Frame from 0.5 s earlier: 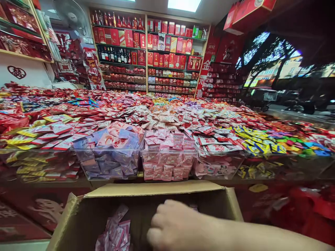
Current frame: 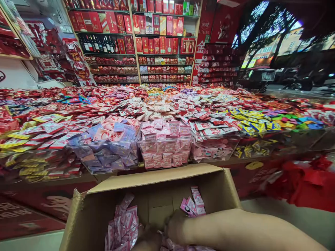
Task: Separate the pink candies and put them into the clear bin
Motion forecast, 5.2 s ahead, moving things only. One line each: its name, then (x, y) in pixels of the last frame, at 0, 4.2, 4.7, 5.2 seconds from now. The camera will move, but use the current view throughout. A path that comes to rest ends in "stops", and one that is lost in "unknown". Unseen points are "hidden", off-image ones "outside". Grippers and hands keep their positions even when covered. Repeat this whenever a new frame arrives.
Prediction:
pink candy packet: hidden (144, 176) (160, 158) (168, 154)

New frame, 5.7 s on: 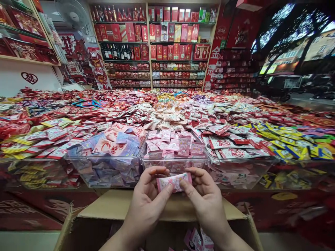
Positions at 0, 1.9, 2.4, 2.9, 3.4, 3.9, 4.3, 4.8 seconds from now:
pink candy packet: hidden hidden hidden outside (177, 184) (173, 194) (173, 187) hidden

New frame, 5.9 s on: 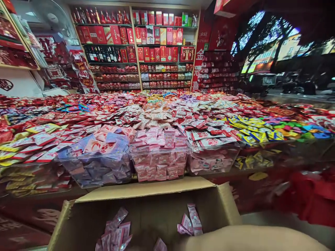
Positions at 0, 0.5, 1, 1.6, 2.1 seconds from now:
pink candy packet: hidden hidden hidden (160, 224) (158, 210)

